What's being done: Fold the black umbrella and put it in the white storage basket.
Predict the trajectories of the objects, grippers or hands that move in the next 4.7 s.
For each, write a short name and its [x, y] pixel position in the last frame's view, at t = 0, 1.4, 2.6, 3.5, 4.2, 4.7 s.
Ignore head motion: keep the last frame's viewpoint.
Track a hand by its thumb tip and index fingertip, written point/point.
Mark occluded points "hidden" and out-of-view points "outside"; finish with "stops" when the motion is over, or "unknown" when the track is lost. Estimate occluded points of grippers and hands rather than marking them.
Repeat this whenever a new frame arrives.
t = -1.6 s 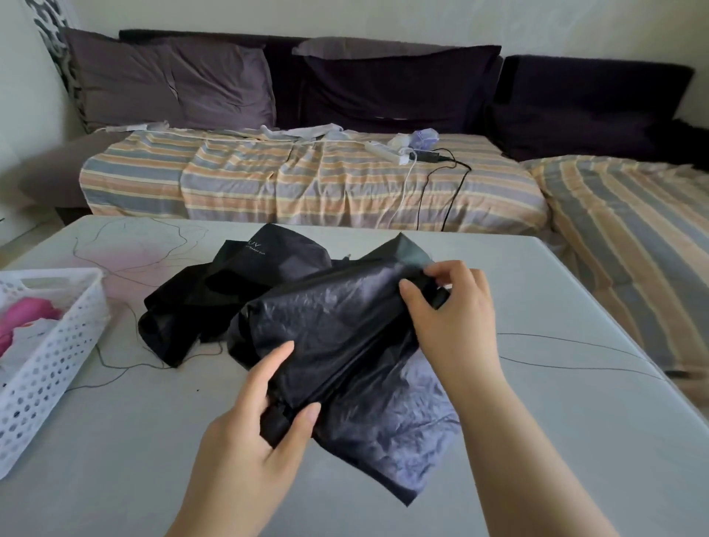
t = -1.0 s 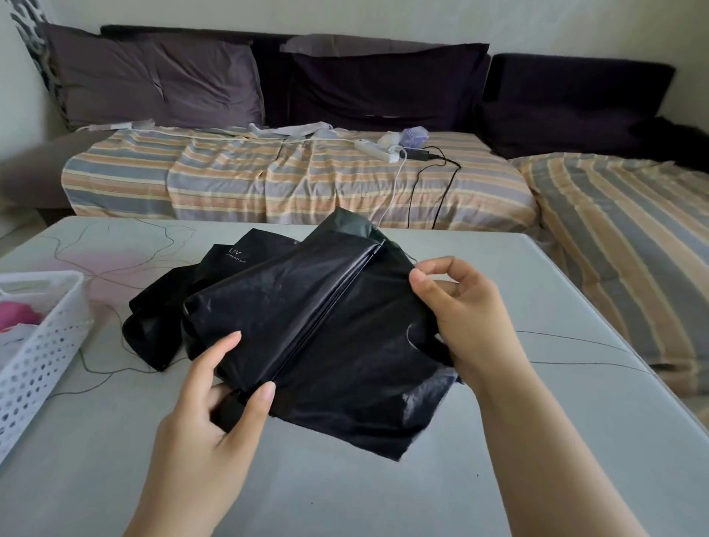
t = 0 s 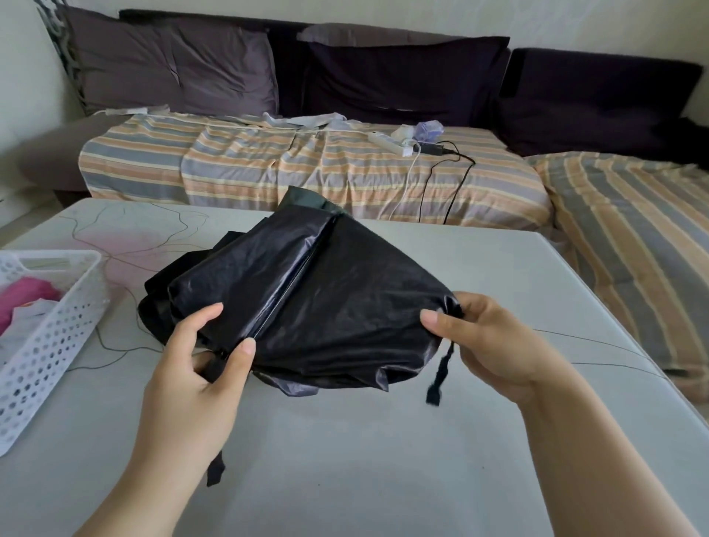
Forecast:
black folding umbrella with green lining: [305, 299] [284, 296] [332, 334] [305, 299] [321, 292] [328, 298]
left hand: [262, 339]/[234, 305] [232, 326]/[200, 293] [327, 379]/[306, 412] [275, 331]/[272, 327] [287, 338]/[284, 296] [297, 350]/[294, 320]
right hand: [423, 323]/[402, 321] [398, 336]/[383, 329] [346, 251]/[324, 230] [379, 305]/[393, 309] [323, 318]/[351, 324] [346, 321]/[361, 317]

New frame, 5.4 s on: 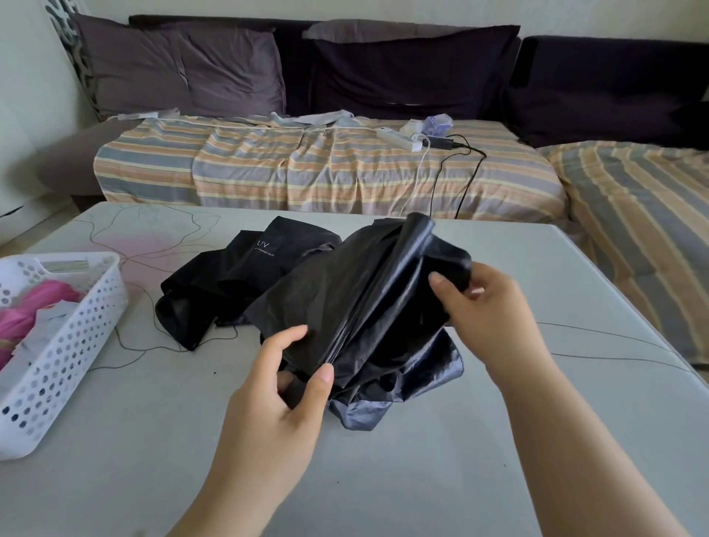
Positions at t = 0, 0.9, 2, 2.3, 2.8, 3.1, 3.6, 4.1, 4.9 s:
black folding umbrella with green lining: [360, 312] [357, 316] [338, 314] [336, 316] [331, 330] [319, 318] [324, 304] [368, 335] [370, 312]
left hand: [330, 364]/[316, 328] [311, 348]/[305, 329] [289, 340]/[283, 319] [287, 337]/[282, 318] [283, 340]/[275, 319] [256, 331]/[245, 311] [266, 332]/[258, 310] [332, 363]/[305, 323] [307, 370]/[304, 333]
right hand: [430, 271]/[434, 280] [400, 288]/[386, 310] [355, 347]/[356, 355] [387, 329]/[363, 317] [372, 444]/[353, 433] [444, 394]/[405, 391] [432, 355]/[454, 357] [431, 274]/[441, 282] [450, 257]/[453, 266]

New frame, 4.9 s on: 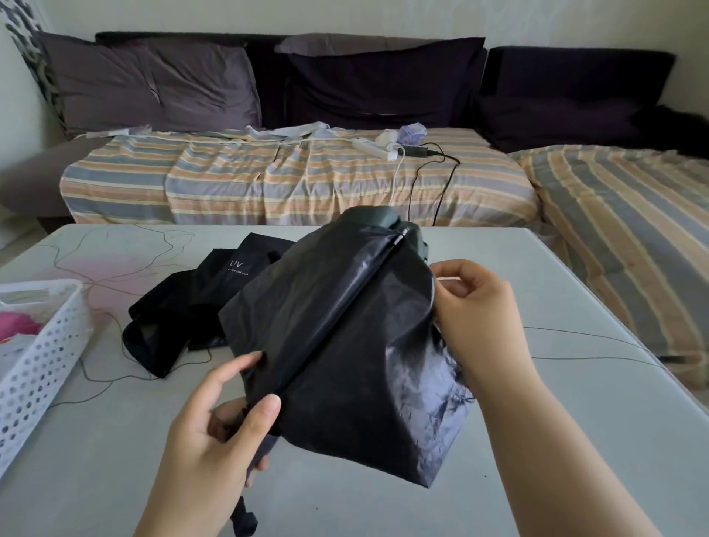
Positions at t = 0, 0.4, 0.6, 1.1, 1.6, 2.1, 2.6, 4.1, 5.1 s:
black folding umbrella with green lining: [338, 332] [342, 338] [342, 340] [337, 335] [365, 358] [367, 363] [353, 348] [299, 327] [311, 336]
left hand: [274, 397]/[269, 359] [293, 420]/[281, 370] [294, 416]/[275, 364] [294, 397]/[276, 359] [329, 412]/[295, 372] [306, 405]/[300, 359] [301, 397]/[297, 337] [246, 365]/[244, 334] [303, 406]/[296, 458]
right hand: [416, 270]/[419, 280] [388, 271]/[408, 295] [418, 264]/[427, 295] [393, 296]/[399, 323] [445, 255]/[443, 286] [431, 259]/[447, 269] [391, 291]/[397, 238] [454, 273]/[441, 268] [274, 303]/[270, 263]

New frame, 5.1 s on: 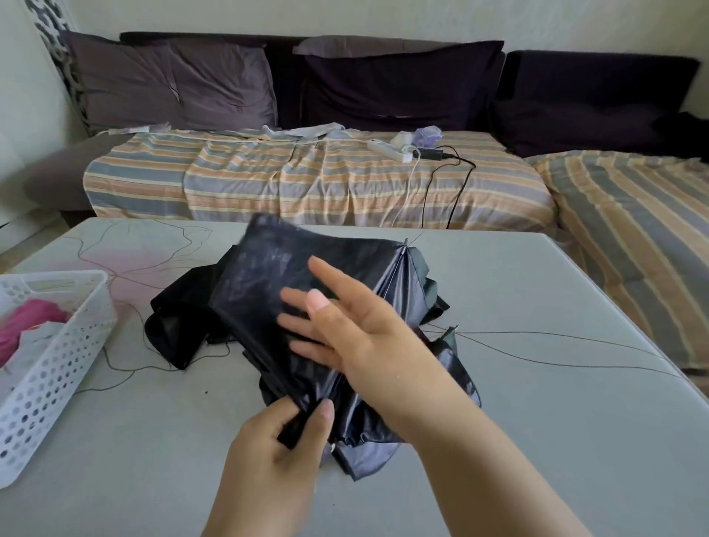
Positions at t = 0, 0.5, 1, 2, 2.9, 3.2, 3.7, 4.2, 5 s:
black folding umbrella with green lining: [338, 332] [359, 354] [369, 351] [386, 364] [387, 365] [391, 375] [388, 384] [315, 323] [355, 336]
left hand: [327, 401]/[320, 452] [340, 403]/[314, 446] [327, 387]/[325, 433] [333, 417]/[293, 331] [367, 416]/[361, 369] [365, 455]/[374, 381] [365, 424]/[379, 391] [277, 352]/[285, 323] [316, 382]/[333, 352]
right hand: [305, 297]/[299, 259] [403, 287]/[438, 270] [432, 286]/[452, 282] [451, 268]/[456, 288] [455, 283]/[466, 261] [447, 280]/[446, 291] [454, 271]/[451, 273] [375, 371]/[363, 326] [400, 319]/[411, 310]

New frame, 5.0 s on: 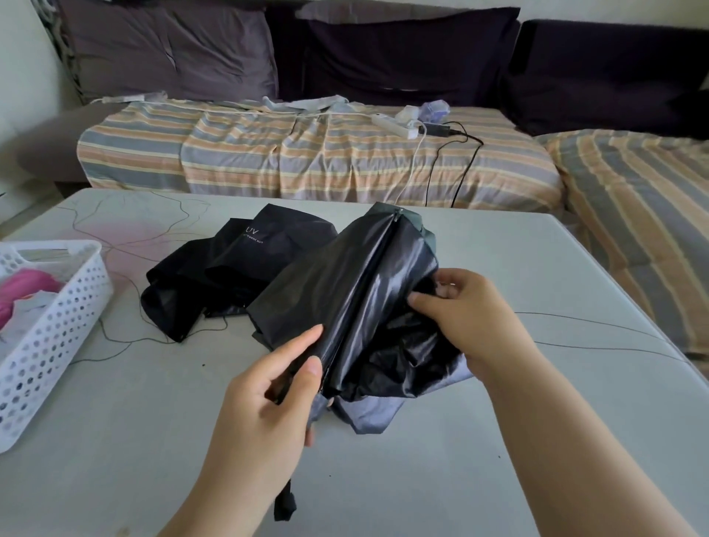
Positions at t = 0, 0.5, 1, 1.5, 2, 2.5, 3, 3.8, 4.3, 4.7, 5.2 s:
black folding umbrella with green lining: [354, 310] [350, 302] [340, 305] [336, 307] [332, 309] [327, 302] [326, 304] [323, 302] [328, 318] [330, 299] [324, 297]
left hand: [313, 355]/[331, 325] [297, 343]/[309, 314] [300, 345]/[313, 314] [292, 341]/[302, 314] [291, 339]/[303, 319] [288, 339]/[303, 318] [271, 331]/[284, 309] [264, 329]/[276, 308] [267, 335]/[277, 309] [269, 334]/[277, 305] [256, 329]/[263, 299]
right hand: [402, 295]/[413, 287] [459, 230]/[466, 249] [391, 333]/[413, 341] [379, 335]/[377, 348] [362, 355]/[370, 344] [375, 320]/[337, 322] [386, 387]/[369, 367] [386, 369]/[356, 369] [388, 410]/[346, 399] [436, 340]/[453, 349] [436, 288]/[451, 306]

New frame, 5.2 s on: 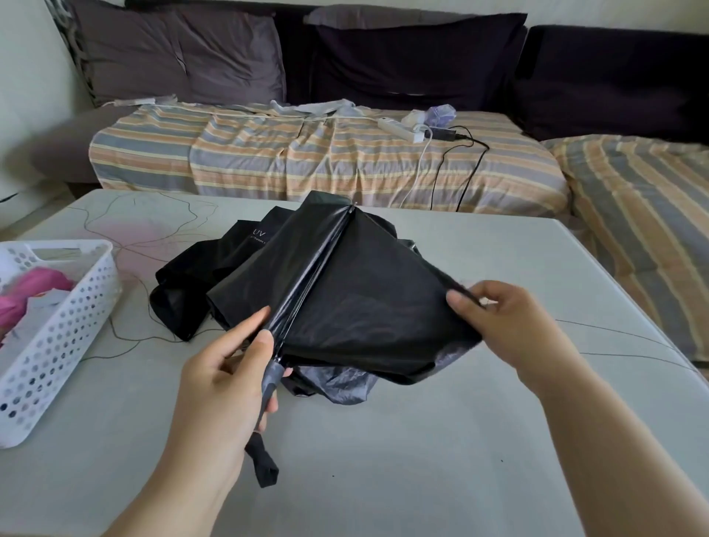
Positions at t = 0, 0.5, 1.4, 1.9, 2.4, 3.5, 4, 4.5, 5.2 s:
black folding umbrella with green lining: [330, 299] [328, 282] [301, 276] [310, 274] [307, 274] [352, 303] [352, 309] [327, 288] [344, 312]
left hand: [263, 329]/[270, 299] [277, 325]/[273, 281] [264, 315]/[259, 279] [274, 320]/[271, 284] [271, 320]/[269, 283] [296, 346]/[304, 304] [296, 350]/[305, 308] [288, 332]/[287, 292] [320, 368]/[329, 332]
right hand: [440, 291]/[455, 310] [327, 379]/[288, 322] [419, 300]/[444, 247] [377, 307]/[399, 272] [388, 315]/[386, 258] [485, 262]/[461, 281] [509, 270]/[482, 292] [417, 303]/[399, 307] [420, 263]/[416, 270]

